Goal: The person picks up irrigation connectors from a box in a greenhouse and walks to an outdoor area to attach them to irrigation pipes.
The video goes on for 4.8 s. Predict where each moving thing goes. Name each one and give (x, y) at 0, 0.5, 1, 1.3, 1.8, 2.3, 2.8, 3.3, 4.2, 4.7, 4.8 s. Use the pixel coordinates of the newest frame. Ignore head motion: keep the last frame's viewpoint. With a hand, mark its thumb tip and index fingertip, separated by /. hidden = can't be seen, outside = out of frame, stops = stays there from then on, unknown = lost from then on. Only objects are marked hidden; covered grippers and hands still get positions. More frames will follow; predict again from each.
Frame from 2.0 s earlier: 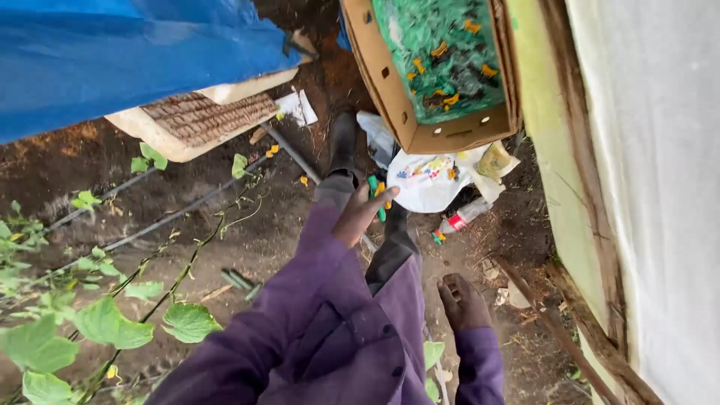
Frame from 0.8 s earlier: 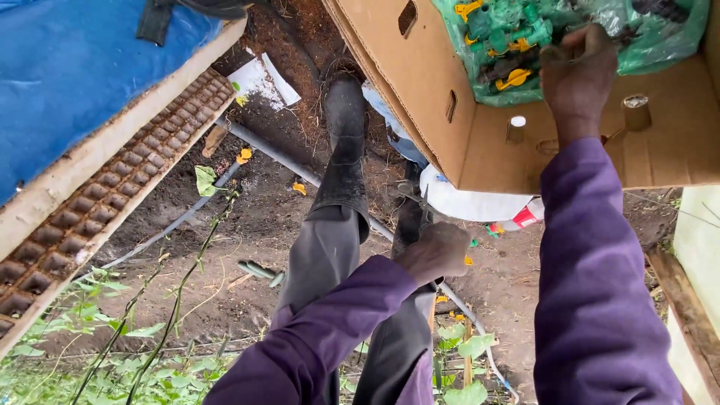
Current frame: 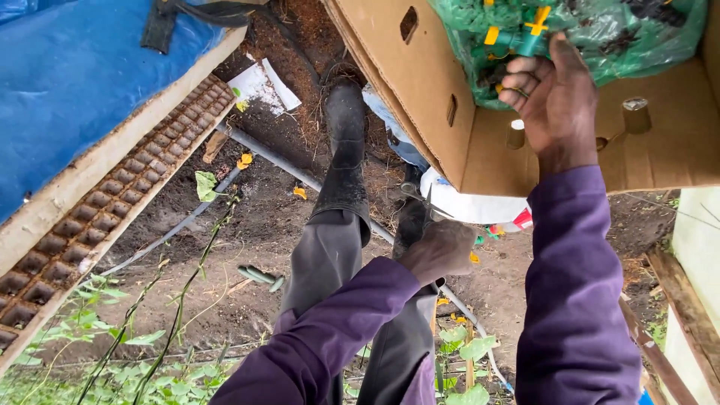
slim green valve connector with yellow tap: (476, 250) (474, 250) (478, 249) (500, 224) (497, 213) (513, 226) (505, 218) (491, 207) stops
chunky green valve connector with yellow tap and ring: (522, 38) (521, 31) (527, 48) (572, 96) (551, 219) (544, 236) (542, 233) (535, 220) (536, 207) (532, 213) (533, 213)
small metal scissors: (428, 204) (426, 205) (432, 201) hidden hidden hidden hidden hidden (516, 233) stops
left hand: (457, 263)/(459, 255) (458, 263)/(455, 258) (458, 260)/(468, 242) (514, 237)/(522, 233) (523, 217)/(530, 199) (540, 232)/(554, 209) (534, 215)/(548, 197) (517, 195)/(530, 183) (520, 193)/(536, 181) (517, 187)/(532, 172) (518, 187)/(533, 173)
right hand: (563, 39)/(544, 38) (545, 46)/(541, 45) (540, 65)/(537, 43) (600, 106)/(591, 92) (581, 236)/(563, 220) (552, 256)/(553, 237) (548, 251)/(557, 236) (545, 241)/(552, 227) (550, 231)/(546, 217) (544, 239)/(543, 227) (544, 237)/(543, 226)

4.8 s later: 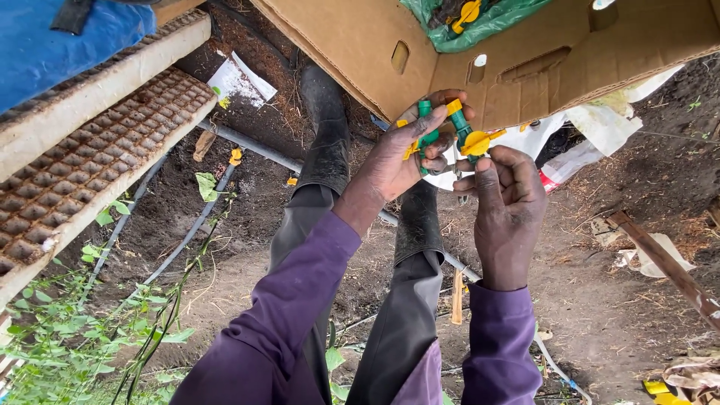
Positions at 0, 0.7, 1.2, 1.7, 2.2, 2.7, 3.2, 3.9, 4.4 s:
cardboard box lined with green plastic: (484, 39) (480, 58) (506, 175) (522, 250) (500, 81) (519, 104) stops
slim green valve connector with yellow tap: (423, 135) (416, 203) (388, 393) (404, 382) (357, 272) (403, 212) (446, 183) (450, 174) (447, 169)
chunky green valve connector with yellow tap and ring: (469, 137) (423, 250) outside outside (381, 314) (441, 228) (481, 206) (494, 188) (492, 183)
left hand: (445, 108)/(463, 91) (433, 226)/(454, 227) outside outside (377, 283)/(394, 271) (418, 206)/(438, 187) (472, 181)/(485, 158) (484, 173)/(493, 149) (477, 164)/(490, 142)
right hand: (484, 162)/(486, 151) (557, 113)/(579, 91) unknown

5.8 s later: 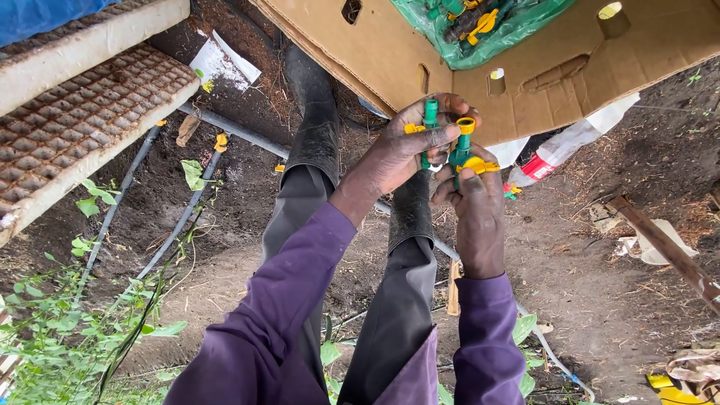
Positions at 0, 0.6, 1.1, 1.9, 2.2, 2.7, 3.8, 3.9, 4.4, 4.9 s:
slim green valve connector with yellow tap: (428, 132) (425, 126) (426, 124) (429, 163) (447, 219) (430, 212) (317, 170) (319, 166) (341, 158) (407, 200)
chunky green valve connector with yellow tap and ring: (466, 155) (466, 144) (464, 142) (464, 171) (485, 235) (467, 230) (336, 180) (336, 177) (378, 174) (435, 226)
dark green valve connector with yellow tap: hidden hidden hidden hidden hidden hidden (488, 28) (480, 31) (418, 169) (475, 239)
left hand: (456, 128)/(465, 103) (449, 111)/(457, 93) (452, 107)/(465, 89) (464, 154)/(473, 125) (488, 217)/(493, 190) (460, 195)/(465, 181) (328, 152)/(345, 145) (329, 145)/(343, 138) (368, 140)/(376, 126) (369, 133)/(450, 168)
right hand: (469, 175)/(465, 147) (452, 169)/(470, 143) (455, 165)/(473, 139) (450, 193)/(465, 171) (468, 242)/(489, 218) (457, 263)/(476, 220) (506, 10)/(511, 20) (496, 5)/(497, 12) (387, 164)/(403, 164) (446, 237)/(468, 228)

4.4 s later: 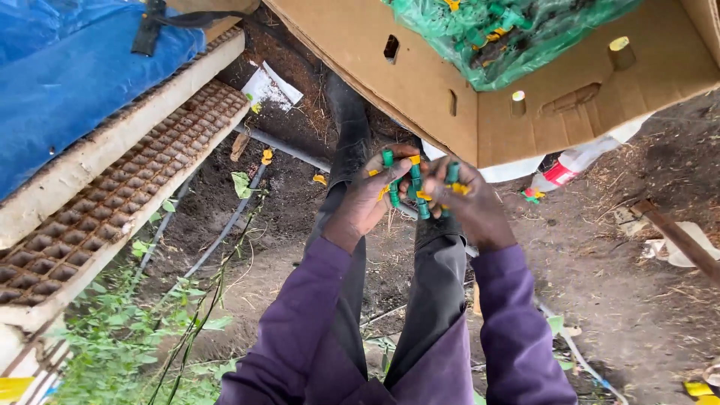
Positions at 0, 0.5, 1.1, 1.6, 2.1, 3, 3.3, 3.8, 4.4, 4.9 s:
slim green valve connector with yellow tap: (389, 177) (443, 210) (468, 138) hidden hidden hidden hidden hidden hidden hidden
chunky green valve connector with yellow tap and ring: (419, 189) (466, 230) (531, 277) (506, 290) (453, 280) (488, 325) (509, 345) (532, 379) outside outside
dark green valve connector with yellow tap: (452, 186) (499, 241) (552, 302) (524, 313) (494, 316) (506, 341) (518, 351) (539, 387) outside outside
left hand: (411, 163)/(417, 150) (414, 159)/(478, 184) (455, 122)/(468, 119) (522, 266)/(513, 250) (486, 278)/(466, 273) (508, 322)/(498, 315) (523, 347)/(514, 335) (543, 381)/(533, 368) outside outside
right hand: (428, 182)/(440, 181) (475, 239)/(493, 232) (542, 288)/(551, 286) (513, 300)/(520, 301) (501, 306)/(487, 288) (520, 368)/(517, 349) (522, 371)/(517, 356) outside/(535, 380) outside outside

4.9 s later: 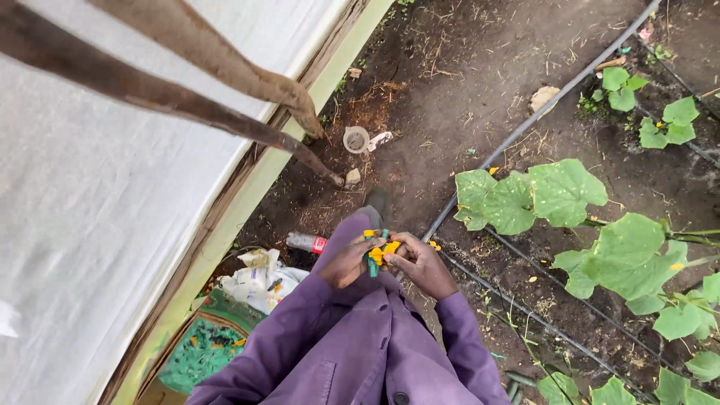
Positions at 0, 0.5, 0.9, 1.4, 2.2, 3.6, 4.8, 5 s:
chunky green valve connector with yellow tap and ring: (374, 254) (471, 81) outside outside outside outside outside hidden
dark green valve connector with yellow tap: (389, 246) (492, 76) outside outside outside outside outside hidden
left hand: (383, 237)/(389, 233) (495, 68)/(486, 77) outside outside outside outside unknown
right hand: (385, 254)/(391, 239) (495, 91)/(498, 74) outside outside outside outside outside outside

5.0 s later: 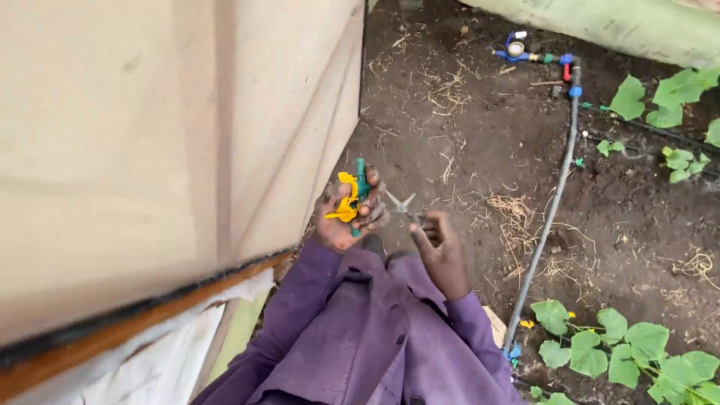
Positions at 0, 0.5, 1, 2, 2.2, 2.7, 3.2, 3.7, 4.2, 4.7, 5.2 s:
chunky green valve connector with yellow tap and ring: (348, 207) outside outside outside outside outside outside outside outside outside outside
dark green valve connector with yellow tap: (358, 182) outside outside outside outside outside outside outside outside outside outside
small metal scissors: (406, 210) (333, 82) outside outside outside outside outside outside outside outside hidden
beige mesh door with blue latch: (191, 146) (191, 146) outside (57, 112) (97, 143) (281, 71) (332, 104) (304, 160) (330, 159) (338, 152) (353, 149)
left hand: (349, 188)/(372, 183) outside outside outside outside outside outside outside outside outside outside
right hand: (409, 231)/(418, 220) (370, 43)/(377, 48) outside outside outside outside outside outside outside outside outside

